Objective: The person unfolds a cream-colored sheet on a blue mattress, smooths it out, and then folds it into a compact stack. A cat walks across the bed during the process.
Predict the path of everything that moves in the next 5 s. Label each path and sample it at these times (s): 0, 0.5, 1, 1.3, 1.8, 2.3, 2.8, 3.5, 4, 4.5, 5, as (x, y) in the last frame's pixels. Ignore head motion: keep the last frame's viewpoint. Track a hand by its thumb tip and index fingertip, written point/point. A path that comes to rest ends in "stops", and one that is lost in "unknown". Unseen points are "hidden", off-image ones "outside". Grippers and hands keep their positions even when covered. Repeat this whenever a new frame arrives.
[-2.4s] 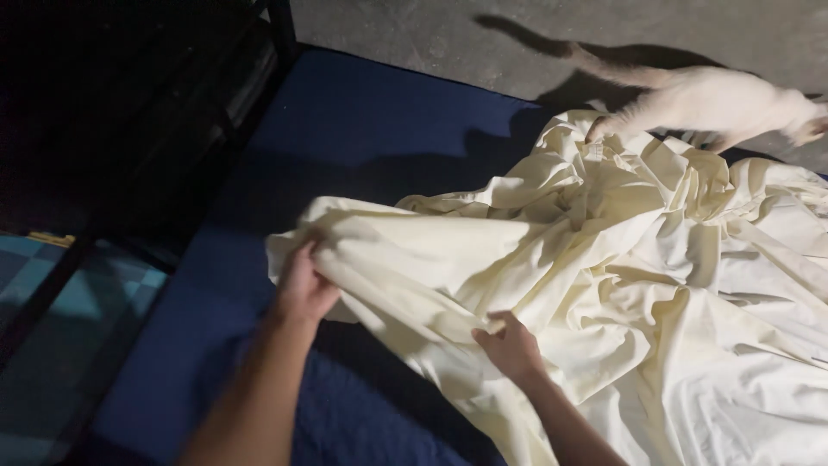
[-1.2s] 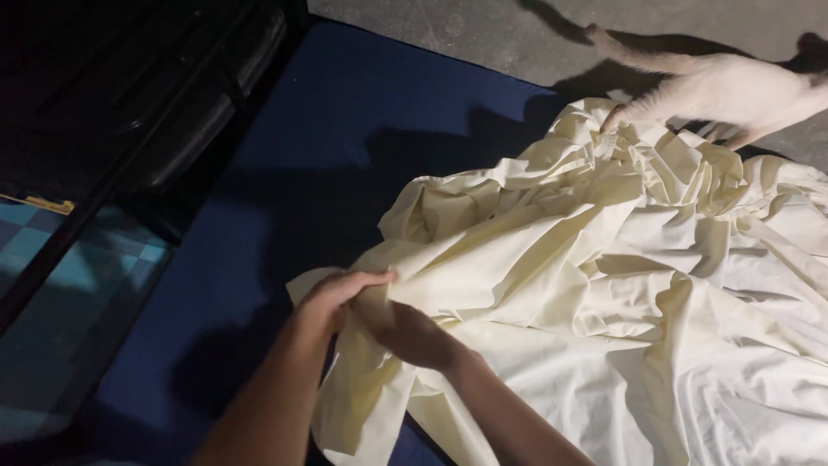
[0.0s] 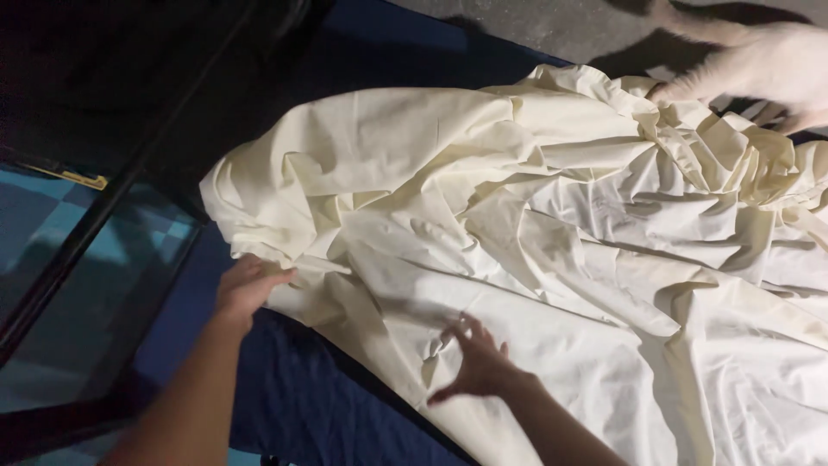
cream-colored sheet: (582, 259) (577, 243) (588, 253) (580, 247) (615, 272) (649, 288) (651, 299) (677, 309) (700, 320) (710, 311) (751, 327)
left hand: (295, 276)/(276, 273) (256, 259)/(261, 260) (388, 365)/(397, 375) (317, 281)/(317, 266) (409, 410)/(402, 410) (357, 278)/(377, 277) (402, 266)/(432, 265) (530, 312)/(541, 312) (681, 449)/(646, 421) (573, 411)/(574, 383) (564, 382)/(553, 347)
right hand: (426, 397)/(440, 321) (598, 380)/(617, 363) (452, 399)/(462, 311) (435, 356)/(436, 321) (552, 433)/(538, 400) (571, 422)/(584, 377) outside outside outside outside outside

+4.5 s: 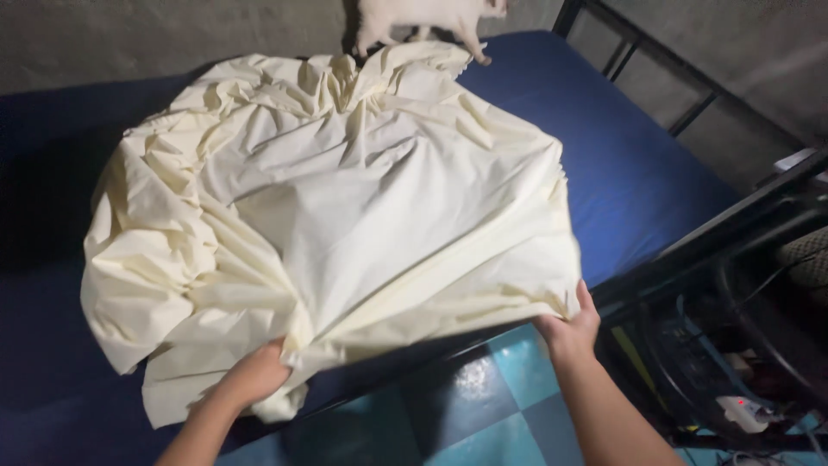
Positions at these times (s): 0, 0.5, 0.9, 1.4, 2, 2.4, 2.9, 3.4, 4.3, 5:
cream-colored sheet: (336, 220) (349, 216) (373, 229) (373, 237) (366, 254) (338, 240) (290, 245) (316, 251) (343, 238) (342, 236)
left hand: (291, 359)/(295, 336) (276, 344)/(266, 322) (232, 247)/(262, 237) (385, 288)/(412, 283) (76, 359)/(103, 316) (253, 268)/(245, 293) (315, 295)/(323, 291) (342, 282)/(344, 266) (374, 280)/(362, 244) (338, 229)/(324, 301)
right hand: (553, 302)/(567, 280) (677, 294)/(639, 285) (679, 229)/(667, 217) (427, 352)/(410, 280) (534, 277)/(522, 242) (441, 229)/(441, 229) (348, 295)/(343, 253) (400, 292)/(458, 230) (407, 227)/(396, 193) (411, 185)/(412, 181)

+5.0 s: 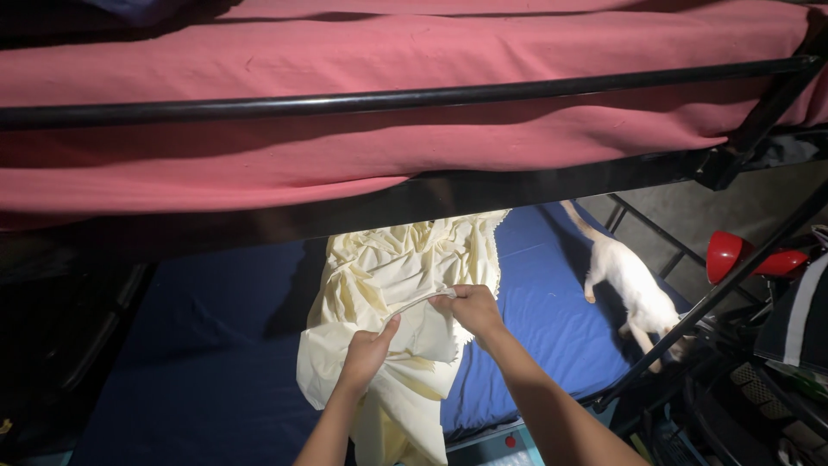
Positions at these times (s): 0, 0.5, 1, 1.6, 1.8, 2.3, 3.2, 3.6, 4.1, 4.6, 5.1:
cream-colored sheet: (399, 324) (391, 325) (386, 319) (383, 323) (393, 320) (400, 307) (395, 325) (408, 330) (420, 327) (397, 329) (395, 319)
left hand: (397, 320)/(385, 357) (372, 322)/(362, 322) (325, 357)/(321, 364) (423, 287)/(430, 288) (422, 284)/(427, 287) (421, 270)/(426, 273) (422, 366)/(374, 361) (345, 335)/(347, 337) (400, 261)/(412, 254) (451, 364)/(425, 317) (360, 281)/(388, 282)
right hand: (434, 302)/(436, 299) (424, 275)/(418, 275) (509, 278)/(502, 273) (406, 349)/(429, 328) (418, 330)/(447, 318) (414, 304)/(431, 292) (442, 252)/(426, 253) (476, 298)/(459, 296) (464, 340)/(464, 335) (450, 311)/(444, 309) (439, 343)/(458, 355)

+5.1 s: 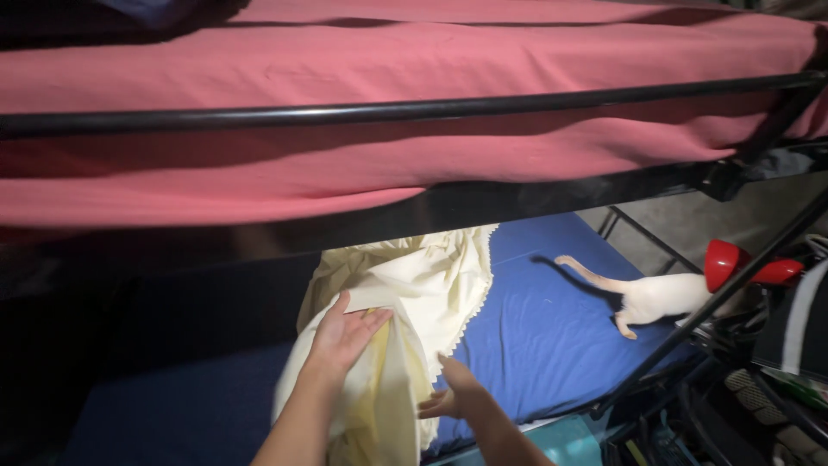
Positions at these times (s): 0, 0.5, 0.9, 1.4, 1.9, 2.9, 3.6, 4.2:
cream-colored sheet: (382, 330) (383, 327) (377, 338) (375, 329) (390, 342) (403, 324) (390, 328) (406, 341)
left hand: (345, 290)/(375, 290) (291, 316)/(310, 310) (308, 305)/(309, 313) (362, 338)/(361, 337) (369, 302)/(375, 299) (389, 313)/(401, 312) (418, 382)/(417, 365) (386, 326)/(387, 323)
right hand: (428, 353)/(446, 363) (431, 352)/(422, 346) (410, 307)/(407, 286) (388, 452)/(374, 438) (434, 395)/(437, 403) (470, 332)/(455, 331) (437, 356)/(426, 364) (464, 395)/(493, 356)

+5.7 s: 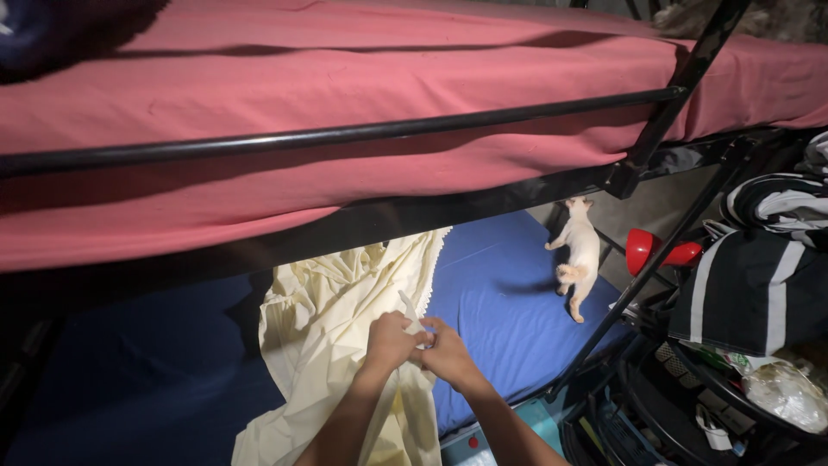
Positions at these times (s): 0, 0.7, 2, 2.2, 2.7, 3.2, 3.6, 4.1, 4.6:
cream-colored sheet: (349, 349) (344, 355) (333, 365) (332, 368) (350, 364) (354, 335) (384, 331) (391, 345) (383, 344)
left hand: (429, 336)/(405, 324) (380, 336)/(382, 328) (407, 338)/(404, 343) (420, 351)/(426, 340) (441, 376)/(440, 369) (446, 405)/(440, 405) (464, 280)/(471, 258) (471, 342)/(463, 318) (463, 359)/(456, 339)
right hand: (409, 354)/(417, 323) (419, 331)/(408, 331) (433, 318)/(426, 327) (420, 322)/(417, 339) (451, 362)/(438, 366) (502, 375)/(488, 374) (549, 328)/(532, 327) (560, 315)/(547, 312) (523, 287)/(505, 286)

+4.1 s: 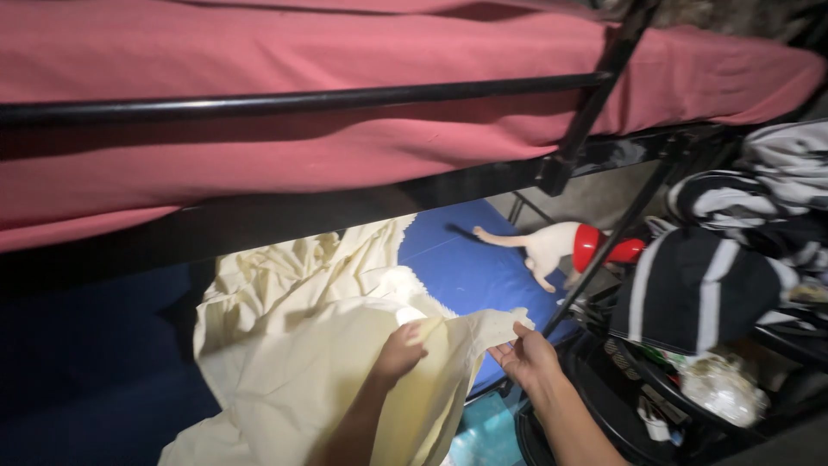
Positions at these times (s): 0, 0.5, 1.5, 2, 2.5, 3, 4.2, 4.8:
cream-colored sheet: (336, 356) (323, 358) (325, 397) (314, 393) (303, 398) (312, 398) (312, 404) (360, 391)
left hand: (424, 351)/(418, 324) (412, 371)/(405, 349) outside (124, 458)/(96, 430) (114, 450)/(112, 453) outside/(265, 438) (439, 412)/(426, 365) (410, 383)/(407, 361)
right hand: (514, 323)/(501, 319) (476, 294)/(457, 292) (589, 266)/(580, 248) (562, 261)/(537, 242) (513, 289)/(502, 276) (493, 303)/(484, 299) (490, 386)/(485, 367) (586, 343)/(597, 331)

